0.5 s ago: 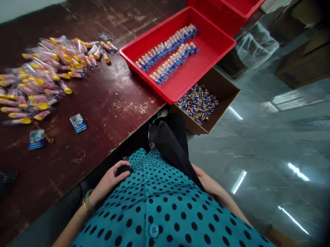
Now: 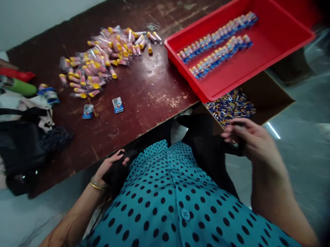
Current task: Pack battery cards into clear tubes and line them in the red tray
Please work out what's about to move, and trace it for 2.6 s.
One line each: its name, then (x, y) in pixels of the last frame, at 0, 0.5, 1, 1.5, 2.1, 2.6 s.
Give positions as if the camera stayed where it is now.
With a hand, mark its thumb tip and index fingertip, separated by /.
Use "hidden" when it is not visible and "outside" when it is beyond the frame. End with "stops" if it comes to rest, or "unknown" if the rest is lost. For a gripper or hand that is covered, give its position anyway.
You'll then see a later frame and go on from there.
black cloth garment with ties: (211, 154) (146, 140) (148, 143) (153, 140) (184, 143) (188, 142)
left hand: (125, 156)/(123, 151) (138, 147)/(139, 142) (143, 145)/(142, 142) (151, 145)/(151, 139) (181, 144)/(180, 148) (183, 144)/(183, 142)
right hand: (235, 125)/(231, 121) (150, 140)/(151, 144) (150, 140)/(156, 147) (154, 136)/(161, 143) (192, 121)/(196, 134) (201, 119)/(200, 133)

